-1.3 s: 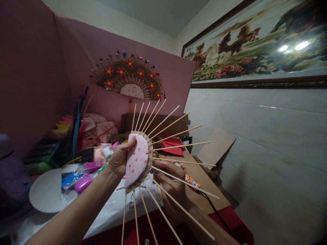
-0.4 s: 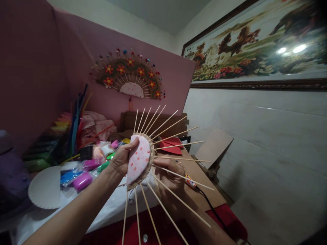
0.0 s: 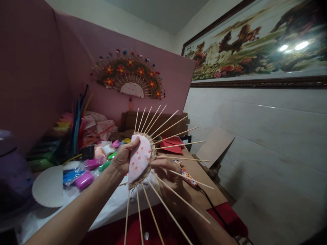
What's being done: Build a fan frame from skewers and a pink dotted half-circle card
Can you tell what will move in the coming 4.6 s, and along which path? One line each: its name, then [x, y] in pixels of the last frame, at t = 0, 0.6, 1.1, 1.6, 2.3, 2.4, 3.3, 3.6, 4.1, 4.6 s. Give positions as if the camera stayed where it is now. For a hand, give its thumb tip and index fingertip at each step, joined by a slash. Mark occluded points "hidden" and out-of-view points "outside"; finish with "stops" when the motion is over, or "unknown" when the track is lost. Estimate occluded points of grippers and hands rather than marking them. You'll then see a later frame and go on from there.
pink dotted half-circle fan frame with skewers: [142, 158] [138, 153] [139, 154] [138, 155] [140, 157] [140, 157] [159, 145] [160, 146] [160, 147] [157, 146]
left hand: [140, 141]/[145, 143] [134, 137]/[138, 137] [136, 138]/[139, 140] [137, 138]/[140, 140] [140, 141]/[143, 142] [143, 142]/[144, 142] [147, 149]/[151, 147] [147, 150]/[154, 151] [148, 153]/[152, 153] [147, 151]/[152, 148]
right hand: [156, 169]/[149, 165] [157, 166]/[155, 167] [149, 159]/[142, 159] [153, 163]/[149, 167] [147, 161]/[149, 160] [144, 160]/[146, 159] [155, 148]/[153, 146] [152, 152]/[151, 152] [150, 157]/[149, 156] [150, 156]/[147, 151]

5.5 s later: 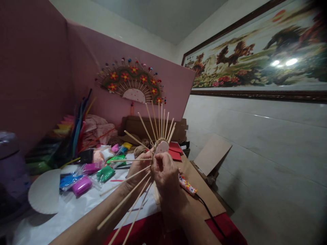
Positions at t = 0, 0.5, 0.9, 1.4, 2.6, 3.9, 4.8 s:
left hand: [155, 155]/[161, 145] [158, 156]/[162, 147] [157, 156]/[160, 146] [156, 156]/[155, 142] [152, 155]/[156, 150] [155, 157]/[158, 146] [155, 157]/[158, 148]

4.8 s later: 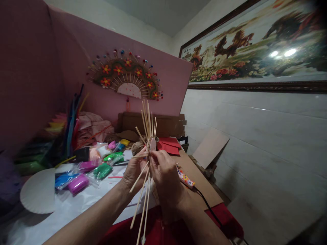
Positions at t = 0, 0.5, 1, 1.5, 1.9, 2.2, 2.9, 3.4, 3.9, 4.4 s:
left hand: [151, 153]/[154, 143] [150, 154]/[153, 143] [152, 154]/[153, 143] [152, 155]/[155, 143] [151, 155]/[154, 144] [153, 155]/[155, 145] [151, 155]/[154, 151] [153, 157]/[154, 144] [155, 156]/[155, 145] [152, 155]/[156, 147]
right hand: [152, 159]/[148, 155] [153, 156]/[152, 157] [152, 158]/[152, 160] [151, 157]/[151, 158] [155, 160]/[153, 160] [154, 162]/[151, 163] [153, 161]/[149, 157] [156, 158]/[155, 163] [157, 160]/[160, 162] [155, 161]/[150, 158]

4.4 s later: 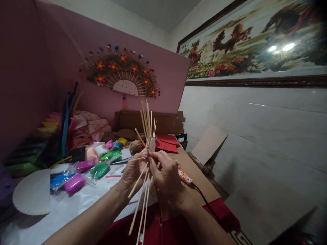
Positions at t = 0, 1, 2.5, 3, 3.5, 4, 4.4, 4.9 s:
pink dotted half-circle fan frame with skewers: [150, 150] [151, 150] [152, 150] [152, 150] [146, 149] [138, 144] [142, 147] [152, 153]
floral patterned glue gun: [183, 176] [183, 176] [183, 176] [183, 176] [174, 170] stops
left hand: [149, 153]/[153, 146] [149, 155]/[152, 147] [148, 155]/[153, 149] [150, 156]/[153, 152] [144, 149]/[151, 144] [135, 142]/[141, 138] [138, 145]/[147, 141] [150, 152]/[152, 150]
right hand: [152, 159]/[147, 157] [151, 158]/[150, 161] [151, 161]/[147, 159] [153, 159]/[150, 161] [180, 164]/[179, 159] [180, 175]/[174, 167] unknown

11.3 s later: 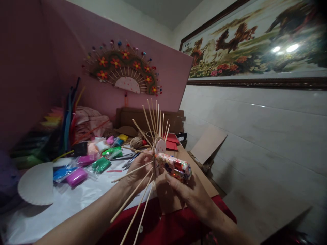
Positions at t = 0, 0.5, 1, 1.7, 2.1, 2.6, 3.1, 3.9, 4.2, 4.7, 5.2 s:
floral patterned glue gun: [175, 167] [172, 167] [173, 169] [174, 169] [175, 167] [177, 164] [173, 168] [187, 160] [189, 159] [177, 170] [176, 167]
left hand: [155, 153]/[157, 152] [155, 154]/[159, 151] [155, 153]/[158, 150] [154, 153]/[159, 150] [155, 153]/[158, 150] [155, 156]/[159, 152] [154, 153]/[158, 150] [154, 154]/[160, 152] [150, 149]/[156, 147] [151, 148]/[157, 146] [156, 153]/[162, 150]
right hand: [167, 176]/[161, 170] [166, 177]/[159, 174] [166, 177]/[159, 174] [166, 177]/[159, 168] [166, 176]/[160, 173] [169, 172]/[164, 160] [167, 175]/[162, 180] [176, 171]/[177, 185] [183, 163]/[185, 171] [179, 165]/[175, 163] [159, 159]/[158, 158]

